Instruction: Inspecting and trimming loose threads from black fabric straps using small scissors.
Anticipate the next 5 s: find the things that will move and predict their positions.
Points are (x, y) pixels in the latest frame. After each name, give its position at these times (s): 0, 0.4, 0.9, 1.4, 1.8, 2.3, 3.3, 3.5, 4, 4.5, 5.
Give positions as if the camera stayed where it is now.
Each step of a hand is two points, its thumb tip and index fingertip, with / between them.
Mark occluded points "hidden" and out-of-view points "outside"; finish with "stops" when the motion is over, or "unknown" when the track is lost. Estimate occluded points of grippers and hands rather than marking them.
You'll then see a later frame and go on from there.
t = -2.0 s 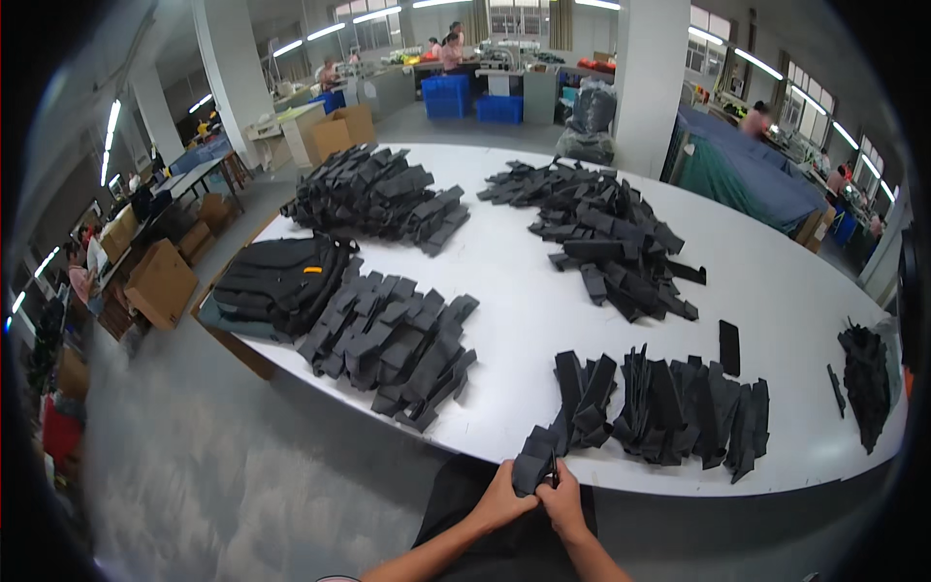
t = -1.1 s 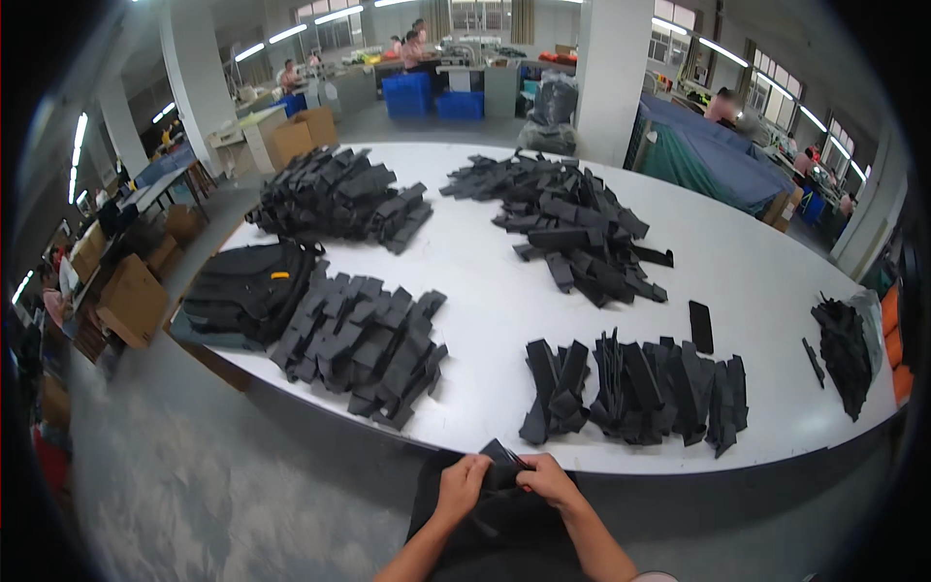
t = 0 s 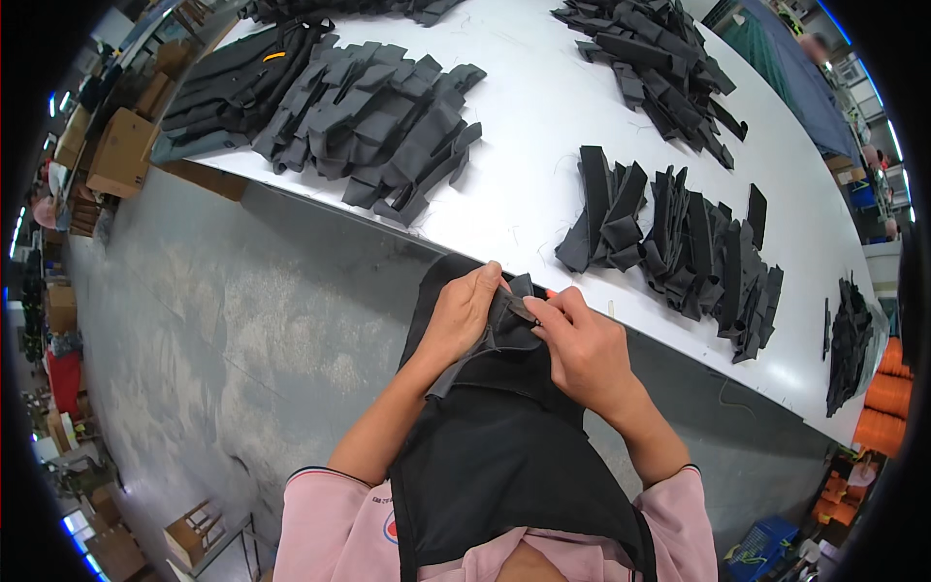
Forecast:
black fabric strap: (502, 327) (508, 322) (511, 321) (500, 348) (501, 353) (509, 344) (527, 324) (510, 327) (512, 336) (517, 331) (523, 326)
small thread snips with orange tie: (529, 316) (535, 318) (540, 313) (529, 328) (523, 332) (568, 317) (572, 323) (561, 335) (542, 325) (552, 324) (540, 366)
left hand: (493, 261)/(498, 294) (500, 259)/(502, 289) (505, 261)/(503, 285) (516, 278)/(514, 319) (522, 285)/(519, 326) (517, 282)/(510, 320) (516, 301)/(519, 308) (501, 286)/(507, 308) (503, 281)/(494, 311) (507, 281)/(493, 308) (508, 288)/(517, 305)
right hand: (542, 328)/(535, 302) (547, 333)/(540, 306) (550, 330)/(546, 303) (563, 327)/(543, 321) (556, 339)/(536, 331) (567, 334)/(558, 308) (543, 316)/(542, 334) (531, 337)/(530, 353) (546, 337)/(545, 307) (552, 332)/(555, 307) (542, 354)/(540, 341)

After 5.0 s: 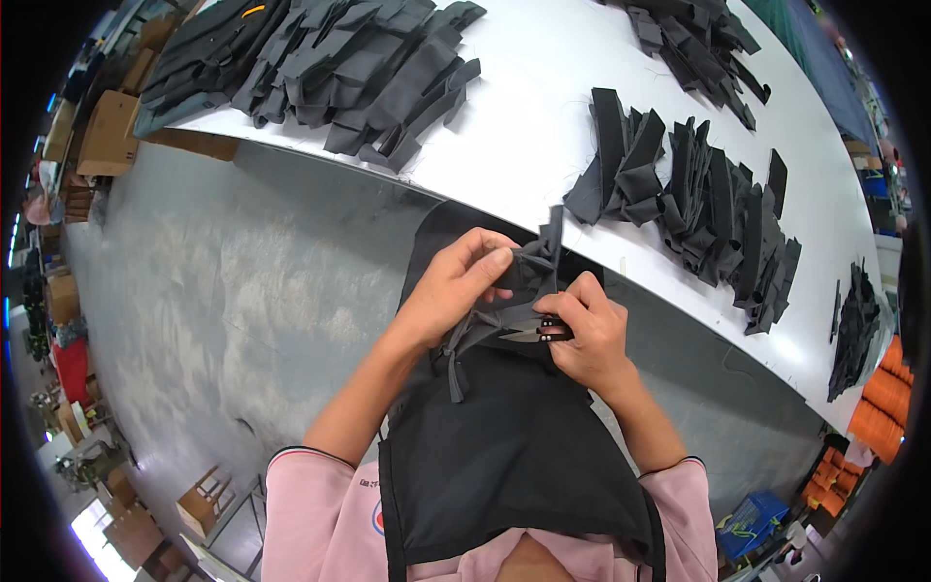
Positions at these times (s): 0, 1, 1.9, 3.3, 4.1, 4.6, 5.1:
black fabric strap: (524, 285) (515, 303) (484, 248) (474, 249) (463, 244) (468, 253) (449, 242)
small thread snips with orange tie: (543, 332) (538, 343) (523, 311) (528, 311) (516, 304) (504, 306) (496, 333)
left hand: (506, 242)/(516, 262) (500, 288)/(511, 285) (489, 298)/(473, 252) (482, 289)/(465, 248) (471, 261)/(480, 248) (474, 263)/(479, 253) (414, 227)/(470, 240)
right hand: (544, 317)/(542, 304) (547, 330)/(539, 319) (525, 328)/(530, 292) (533, 319)/(530, 294) (510, 312)/(516, 286) (508, 315)/(510, 293) (493, 339)/(499, 319)

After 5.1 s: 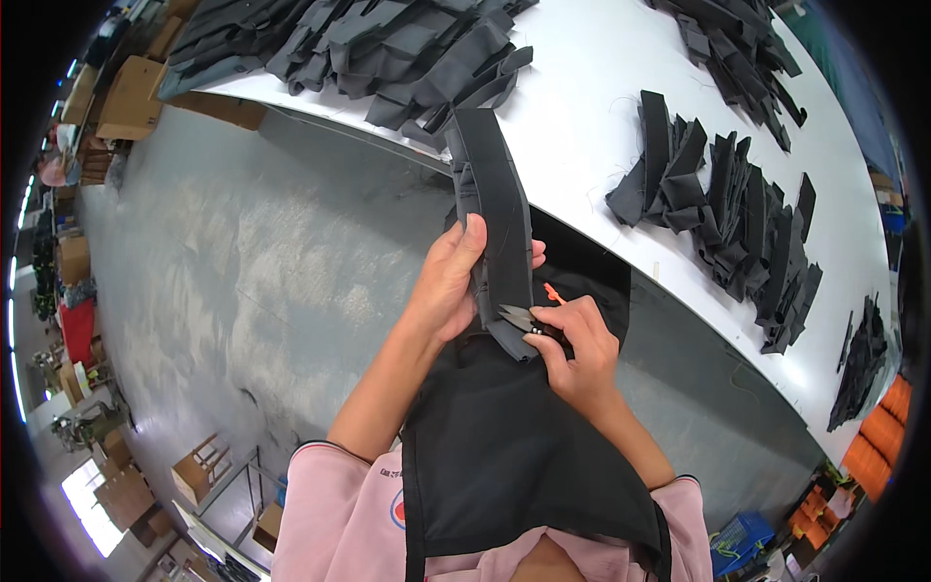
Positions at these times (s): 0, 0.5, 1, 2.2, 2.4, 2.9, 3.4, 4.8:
black fabric strap: (498, 227) (497, 231) (509, 225) (518, 245) (509, 244) (511, 249) (511, 252) (520, 249)
small thread snips with orange tie: (535, 326) (536, 334) (544, 299) (568, 309) (573, 311) (521, 307) (538, 315) (557, 312)
left hand: (464, 207)/(517, 228) (462, 203)/(514, 221) (479, 227)/(514, 230) (495, 227)/(524, 236) (486, 226)/(527, 244) (511, 259)/(506, 282) (510, 259)/(514, 287) (486, 236)/(500, 251)
right hand: (531, 332)/(540, 311) (535, 336)/(545, 322) (538, 308)/(549, 285) (563, 314)/(578, 298) (559, 310)/(573, 293) (517, 312)/(527, 292) (526, 318)/(539, 302) (559, 323)/(568, 306)

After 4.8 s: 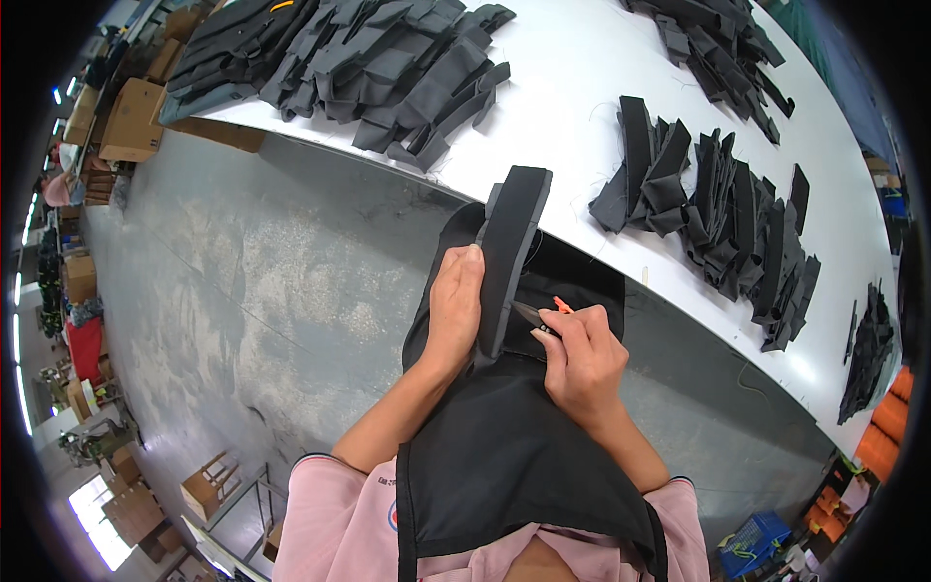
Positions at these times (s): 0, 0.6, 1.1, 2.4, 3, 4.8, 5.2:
black fabric strap: (505, 262) (500, 292) (506, 294) (516, 298) (527, 303) (528, 281) (522, 283)
small thread snips with orange tie: (540, 322) (552, 333) (564, 287) (546, 287) (597, 250) (586, 222) (561, 284)
left hand: (470, 251)/(486, 265) (489, 258)/(516, 258) (501, 265)/(519, 269) (532, 303)/(535, 271) (542, 270)/(557, 244) (541, 290)/(543, 270) (533, 276)/(534, 272)
right hand: (543, 332)/(549, 315) (530, 342)/(542, 311) (563, 299)/(570, 273) (545, 297)/(552, 276) (570, 262)/(578, 243) (563, 230)/(567, 233) (563, 295)/(572, 267)

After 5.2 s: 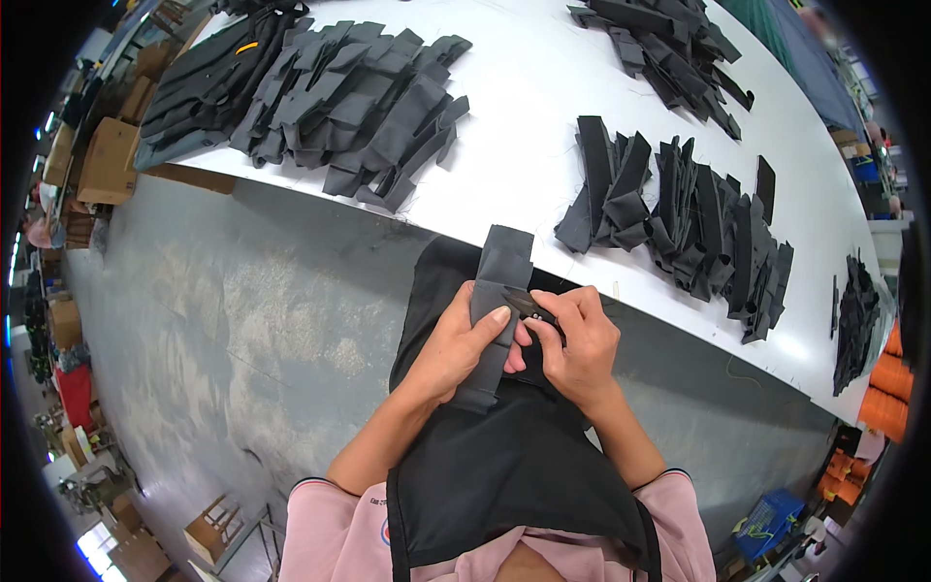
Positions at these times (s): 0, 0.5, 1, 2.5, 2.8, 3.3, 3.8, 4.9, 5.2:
black fabric strap: (496, 313) (497, 314) (502, 320) (516, 342) (518, 344) (521, 347) (521, 354) (519, 361) (525, 324)
small thread snips with orange tie: (532, 310) (539, 318) (538, 298) (550, 323) (550, 321) (547, 319) (559, 335) stops
left hand: (505, 306)/(506, 300) (509, 314)/(508, 299) (516, 328)/(513, 302) (513, 320)/(536, 321) (514, 322)/(535, 325) (520, 333)/(540, 337) (518, 351)/(530, 352) (519, 370)/(515, 378) (526, 332)/(531, 333)
right hand: (536, 320)/(542, 294) (539, 319)/(545, 301) (531, 315)/(537, 291) (566, 333)/(561, 309) (576, 328)/(562, 308) (564, 335)/(551, 314) (576, 339)/(566, 318) (582, 341)/(561, 332) (558, 356)/(561, 327)

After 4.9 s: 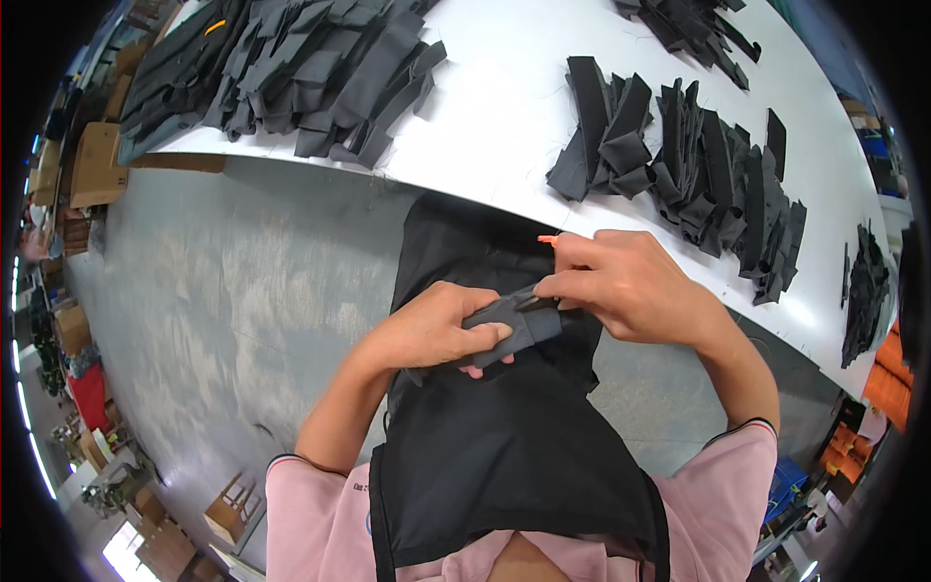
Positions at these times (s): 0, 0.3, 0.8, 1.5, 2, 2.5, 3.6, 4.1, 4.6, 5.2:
black fabric strap: (509, 323) (514, 282) (509, 277) (501, 278) (494, 282) (489, 269) (491, 275) (494, 275) (500, 262) (500, 258)
small thread snips with orange tie: (544, 298) (551, 298) (532, 284) (562, 274) (521, 319) (559, 274) (558, 269) (558, 266) (523, 268) (531, 262)
left hand: (508, 334)/(506, 342) (515, 291)/(522, 292) (507, 288)/(517, 277) (507, 277)/(519, 266) (496, 278)/(494, 275) (494, 289)/(494, 253) (497, 289)/(499, 255) (499, 291)/(500, 251) (502, 298)/(489, 245) (494, 289)/(485, 256)
right hand: (579, 301)/(553, 290) (552, 317)/(553, 284) (541, 301)/(544, 270) (558, 288)/(572, 257) (496, 313)/(502, 300) (536, 272)/(550, 247) (551, 275)/(558, 248) (550, 276)/(553, 250) (534, 279)/(529, 246) (533, 271)/(534, 239)

